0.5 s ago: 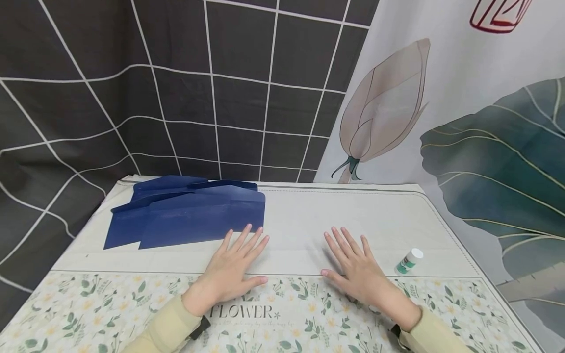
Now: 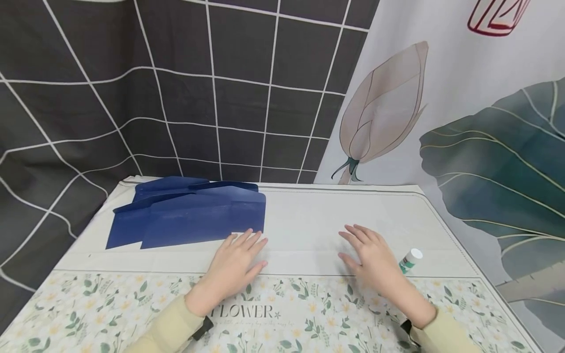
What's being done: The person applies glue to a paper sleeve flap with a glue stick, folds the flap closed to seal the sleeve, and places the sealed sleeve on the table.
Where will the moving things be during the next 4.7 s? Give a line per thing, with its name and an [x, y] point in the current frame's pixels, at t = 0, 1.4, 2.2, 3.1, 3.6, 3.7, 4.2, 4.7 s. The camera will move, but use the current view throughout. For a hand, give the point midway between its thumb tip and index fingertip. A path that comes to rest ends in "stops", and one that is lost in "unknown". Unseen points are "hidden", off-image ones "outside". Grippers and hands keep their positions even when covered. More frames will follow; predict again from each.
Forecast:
green and white glue stick: [407, 264] [404, 266] [375, 251] [300, 257] [297, 260] [297, 261] [299, 264] [302, 265]
white glue stick cap: [415, 255] hidden hidden [319, 250] [313, 254] [313, 256] [315, 261] [318, 262]
left hand: [270, 252] [288, 252] [302, 260] [312, 257] [307, 260] [306, 262] [307, 266] [310, 267]
right hand: [345, 244] [409, 256] [383, 245] [318, 254] [312, 259] [313, 260] [314, 266] [317, 267]

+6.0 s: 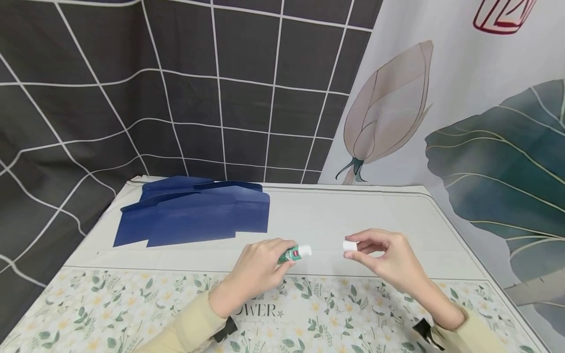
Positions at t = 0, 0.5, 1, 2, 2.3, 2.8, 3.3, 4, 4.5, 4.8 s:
green and white glue stick: [293, 254] [294, 259] [296, 261] [307, 256] [312, 250] [314, 242] stops
white glue stick cap: [350, 246] [364, 247] [383, 261] hidden hidden hidden hidden [382, 271] stops
left hand: [299, 255] [303, 258] [306, 263] [316, 260] [321, 254] [318, 241] [319, 244] stops
right hand: [351, 249] [363, 250] [382, 263] [369, 266] [336, 259] [327, 253] [329, 254] [334, 261] stops

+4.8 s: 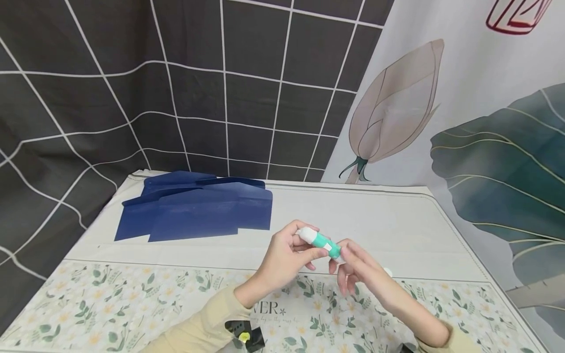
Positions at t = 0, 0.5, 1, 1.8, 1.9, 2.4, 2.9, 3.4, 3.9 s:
green and white glue stick: [321, 241] [323, 242] [322, 244] [324, 245] [327, 246] [337, 251] [337, 256] stops
left hand: [328, 244] [329, 244] [330, 248] [324, 244] [318, 243] [268, 227] [228, 205] [193, 192] [169, 192]
right hand: [339, 259] [343, 261] [343, 259] [339, 253] [340, 252] [353, 257] [353, 262] stops

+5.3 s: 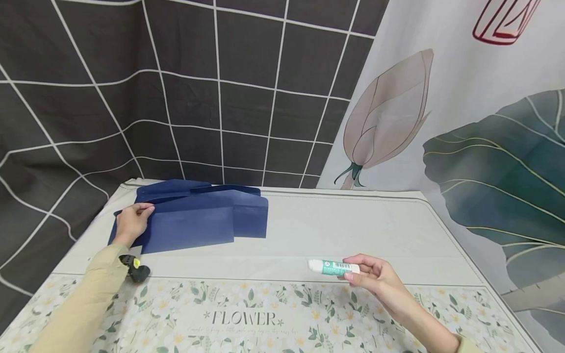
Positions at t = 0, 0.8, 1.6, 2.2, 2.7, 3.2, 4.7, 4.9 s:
green and white glue stick: [334, 268] [336, 269] [341, 272] [344, 270] [342, 271] [337, 267] [263, 262] [260, 262]
blue paper sleeve: [190, 223] [221, 226] [273, 266] [297, 289] [299, 292] stops
left hand: [152, 206] [182, 202] [236, 232] [258, 254] [258, 260] [268, 276] [298, 333] [298, 333]
right hand: [350, 272] [353, 272] [358, 270] [361, 268] [358, 268] [349, 260] [260, 263] [257, 265]

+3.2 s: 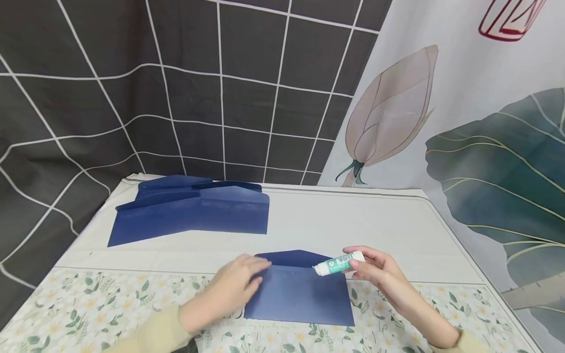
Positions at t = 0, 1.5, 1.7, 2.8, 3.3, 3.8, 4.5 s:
green and white glue stick: [338, 264] [264, 258] [261, 258] [263, 257] [267, 257] [274, 257] [287, 259]
left hand: [270, 272] [299, 329] stops
right hand: [351, 257] [261, 260] [258, 261] [261, 261] [265, 259] [272, 260] [285, 262]

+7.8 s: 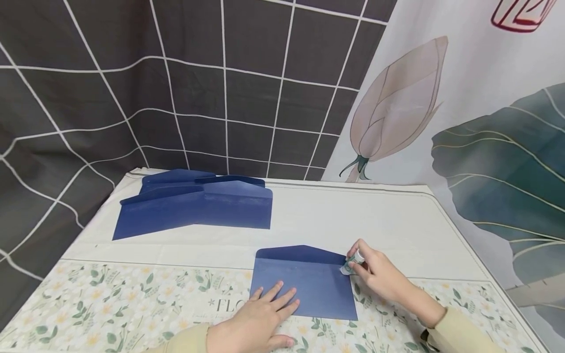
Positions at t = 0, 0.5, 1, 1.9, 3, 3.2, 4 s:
green and white glue stick: [353, 262] [354, 249] [292, 247] [270, 255] [286, 255] [292, 255] [311, 259]
right hand: [352, 262] [356, 247] [291, 248] [268, 258] [283, 258] [289, 257] [309, 261]

